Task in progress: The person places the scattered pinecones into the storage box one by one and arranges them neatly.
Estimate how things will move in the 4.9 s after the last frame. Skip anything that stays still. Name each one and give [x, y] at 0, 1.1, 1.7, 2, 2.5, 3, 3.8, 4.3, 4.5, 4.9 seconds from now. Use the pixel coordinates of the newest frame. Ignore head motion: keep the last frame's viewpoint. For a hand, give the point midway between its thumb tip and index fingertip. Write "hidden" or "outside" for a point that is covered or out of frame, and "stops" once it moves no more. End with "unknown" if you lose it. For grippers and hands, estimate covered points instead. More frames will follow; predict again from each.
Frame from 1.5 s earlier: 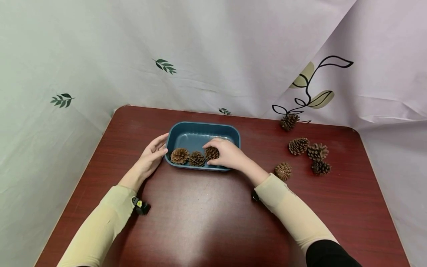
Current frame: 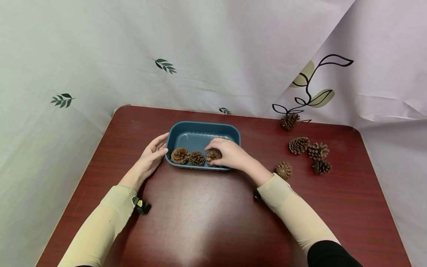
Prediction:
right hand: [203, 157] [207, 154] [236, 147] [251, 146] [273, 151] [289, 158] [290, 166] [287, 168] stops

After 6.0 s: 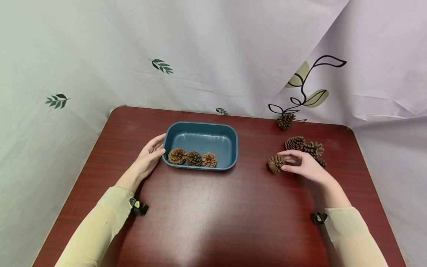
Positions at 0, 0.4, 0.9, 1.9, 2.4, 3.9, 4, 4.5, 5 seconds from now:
large brown pinecone: [276, 164] [270, 159] [256, 150] [230, 150] [227, 152] [224, 157] stops
right hand: [279, 161] [272, 155] [258, 147] [229, 148] [224, 152] [220, 155] [220, 156] [218, 157] [221, 154]

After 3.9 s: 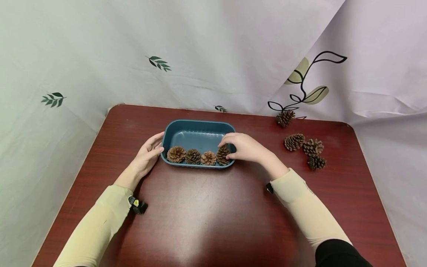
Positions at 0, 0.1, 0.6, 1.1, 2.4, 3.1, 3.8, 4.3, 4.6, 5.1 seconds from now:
right hand: [219, 154] [219, 154] [217, 155] [220, 152] [265, 145] [288, 148] [309, 151] [321, 156] [326, 158] [324, 162]

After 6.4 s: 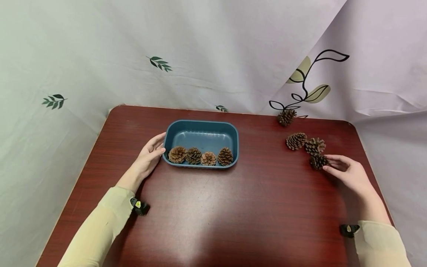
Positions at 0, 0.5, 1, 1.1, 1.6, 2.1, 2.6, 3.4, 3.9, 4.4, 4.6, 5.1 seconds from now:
small dark pinecone: [318, 162] [318, 158] [309, 152] [307, 152] [293, 147] [275, 145] [259, 142] [238, 138] [223, 139] [207, 141] [199, 142] [186, 139]
right hand: [325, 163] [325, 161] [317, 155] [314, 154] [298, 149] [279, 144] [262, 142] [238, 137] [222, 137] [206, 139] [198, 140] [184, 137]

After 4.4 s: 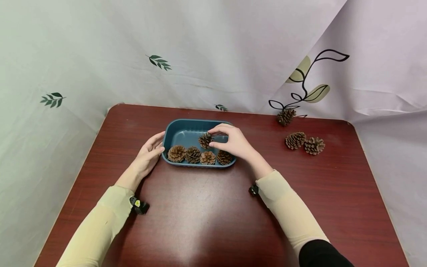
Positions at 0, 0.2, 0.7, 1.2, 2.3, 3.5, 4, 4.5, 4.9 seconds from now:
small dark pinecone: [206, 140] [199, 141] [186, 138] [182, 136] [180, 138] stops
right hand: [205, 138] [198, 139] [183, 137] [178, 134] [175, 136] [178, 134] [190, 130] [215, 125] [239, 122]

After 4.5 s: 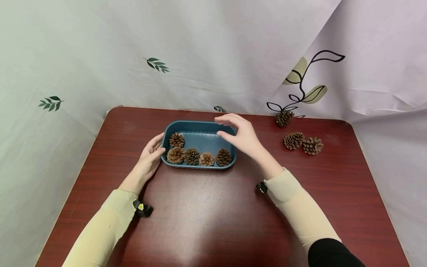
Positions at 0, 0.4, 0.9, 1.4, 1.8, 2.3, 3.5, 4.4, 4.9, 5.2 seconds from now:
elongated brown pinecone: [294, 140] [294, 140] [294, 140] [294, 140] [294, 140] [294, 140] [294, 140] [292, 139] [284, 135] [276, 132]
right hand: [213, 126] [237, 123] [264, 124] [290, 129] [304, 132] [305, 134] [298, 135] [296, 134] [287, 130] [278, 127]

